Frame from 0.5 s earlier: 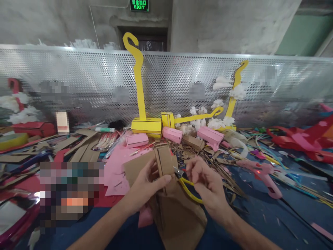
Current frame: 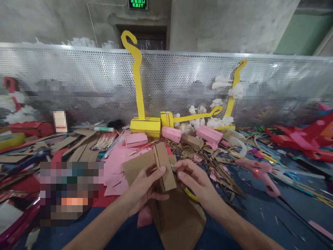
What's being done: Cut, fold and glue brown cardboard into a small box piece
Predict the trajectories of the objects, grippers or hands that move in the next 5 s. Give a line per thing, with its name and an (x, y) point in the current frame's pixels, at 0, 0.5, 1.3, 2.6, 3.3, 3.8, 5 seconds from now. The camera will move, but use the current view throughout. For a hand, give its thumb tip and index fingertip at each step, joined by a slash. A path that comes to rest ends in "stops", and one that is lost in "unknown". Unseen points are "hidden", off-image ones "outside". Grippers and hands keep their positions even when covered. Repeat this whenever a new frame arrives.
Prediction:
small brown cardboard box: (162, 167) (164, 167) (165, 166) (156, 160) (139, 146) (138, 145) (134, 158)
narrow brown cardboard strip: (165, 166) (168, 166) (168, 166) hidden hidden hidden (170, 125)
scissors with yellow and red handles: (185, 183) hidden hidden (186, 170) (179, 174) (178, 175) hidden
left hand: (166, 168)/(167, 163) (169, 175)/(167, 163) (170, 174)/(166, 162) (150, 155)/(156, 156) (148, 153)/(145, 148) (152, 155)/(146, 149) (175, 140)/(171, 149)
right hand: (180, 174)/(179, 174) (174, 173)/(181, 185) (175, 173)/(182, 184) (195, 176)/(193, 171) (177, 180)/(183, 169) (177, 181)/(182, 172) unknown

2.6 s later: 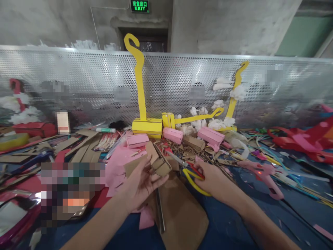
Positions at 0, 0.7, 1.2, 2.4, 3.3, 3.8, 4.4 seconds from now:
small brown cardboard box: (158, 161) (141, 147) (140, 146) (135, 160) stops
narrow brown cardboard strip: hidden hidden hidden (172, 126) (174, 129) (178, 132) (177, 134)
scissors with yellow and red handles: (188, 171) (182, 176) (181, 176) hidden (190, 167) stops
left hand: (152, 156)/(157, 157) (150, 154)/(147, 148) (154, 156)/(148, 149) (177, 141)/(174, 150) (179, 145)/(176, 155) (183, 149)/(179, 159) (184, 150)/(178, 161)
right hand: (197, 177)/(195, 172) (180, 181)/(185, 170) (179, 182)/(184, 173) unknown

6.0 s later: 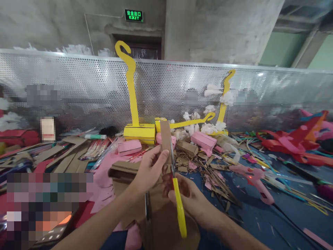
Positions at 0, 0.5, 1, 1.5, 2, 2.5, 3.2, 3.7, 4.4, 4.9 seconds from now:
narrow brown cardboard strip: (166, 142) (164, 144) (161, 144) (164, 144) (163, 145) (167, 150) (164, 154) (169, 158) (166, 159) (167, 163)
left hand: (168, 151)/(165, 162) (166, 150)/(162, 164) (163, 146)/(159, 158) (167, 148)/(164, 160) (165, 147)/(161, 159) (169, 151)/(163, 164) (165, 149)/(162, 161) (169, 153)/(165, 166) stops
right hand: (166, 199)/(167, 188) (168, 193)/(165, 190) (163, 202)/(165, 187) (166, 194)/(163, 188) (164, 194)/(162, 190) (169, 191)/(163, 187) (166, 198)/(158, 200) (172, 198)/(163, 182) (166, 196)/(156, 196) (170, 198)/(163, 181)

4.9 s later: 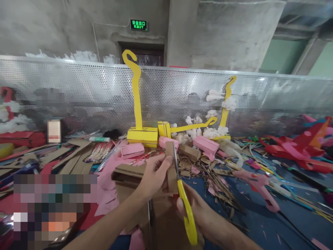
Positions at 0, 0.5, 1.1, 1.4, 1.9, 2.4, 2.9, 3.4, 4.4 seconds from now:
narrow brown cardboard strip: (171, 167) (169, 167) (166, 162) (164, 157) (164, 162) (163, 162) (162, 163) (161, 162) (168, 168)
scissors with yellow and red handles: (180, 183) (176, 182) (176, 181) (176, 184) (172, 184) (170, 183) (170, 181) (169, 182) hidden
left hand: (171, 155)/(169, 169) (171, 156)/(170, 169) (163, 146)/(160, 157) (162, 143)/(158, 155) (165, 146)/(159, 159) (162, 147)/(160, 159) (162, 147)/(161, 158) (162, 147)/(161, 157) (168, 152)/(164, 164)
right hand: (175, 202)/(167, 185) (174, 192)/(169, 189) (171, 199)/(166, 193) (170, 198)/(165, 194) (166, 212)/(161, 202) (167, 205)/(165, 207) (167, 201)/(166, 208) (166, 203)/(163, 210) unknown

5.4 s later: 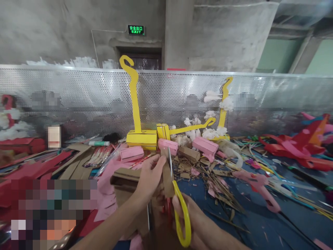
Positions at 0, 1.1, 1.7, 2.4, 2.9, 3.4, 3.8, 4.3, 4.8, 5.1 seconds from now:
narrow brown cardboard strip: (167, 173) (167, 171) (162, 173) (161, 177) (161, 177) (162, 177) (161, 177) (158, 175) (159, 170) (153, 177)
scissors with yellow and red handles: (174, 185) (172, 183) (167, 183) (170, 185) (169, 184) (168, 185) (169, 185) (171, 185) (176, 177) (181, 184)
left hand: (166, 156)/(166, 166) (166, 157)/(163, 170) (161, 149)/(160, 160) (157, 152)/(156, 163) (157, 151)/(158, 161) (157, 151)/(159, 161) (157, 152)/(160, 160) (159, 152)/(158, 159) (154, 150)/(152, 158) (156, 167)/(153, 170)
right hand: (172, 196)/(168, 200) (171, 196)/(166, 195) (166, 207)/(160, 198) (159, 212)/(165, 210) (164, 211)/(165, 209) (160, 205)/(163, 213) (159, 206)/(164, 218) (163, 207)/(168, 221) (177, 187)/(181, 189) (185, 183)/(185, 181)

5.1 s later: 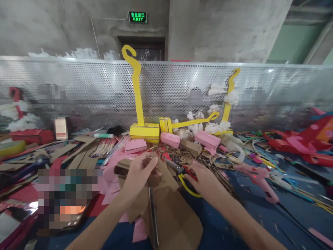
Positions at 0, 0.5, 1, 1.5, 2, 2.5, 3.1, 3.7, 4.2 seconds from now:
narrow brown cardboard strip: (156, 167) (168, 171) (168, 167) (169, 176) (162, 165) (152, 158) (161, 171) (163, 172) (157, 168)
scissors with yellow and red handles: (183, 174) (181, 174) (181, 174) (181, 174) (185, 172) (184, 168) (203, 151) (202, 155) (219, 151)
left hand: (159, 158)/(156, 161) (161, 167)/(159, 161) (160, 165)/(161, 166) (170, 179)/(168, 184) (163, 169)/(160, 171) (157, 162)/(154, 165) (165, 171)/(162, 175) (166, 172)/(162, 180) (161, 167)/(160, 168)
right hand: (187, 174)/(187, 172) (176, 180)/(172, 171) (180, 173)/(176, 170) (188, 168)/(183, 160) (193, 179)/(191, 172) (180, 170)/(184, 163) (204, 148)/(194, 155) (198, 152)/(194, 157) (205, 152)/(215, 149)

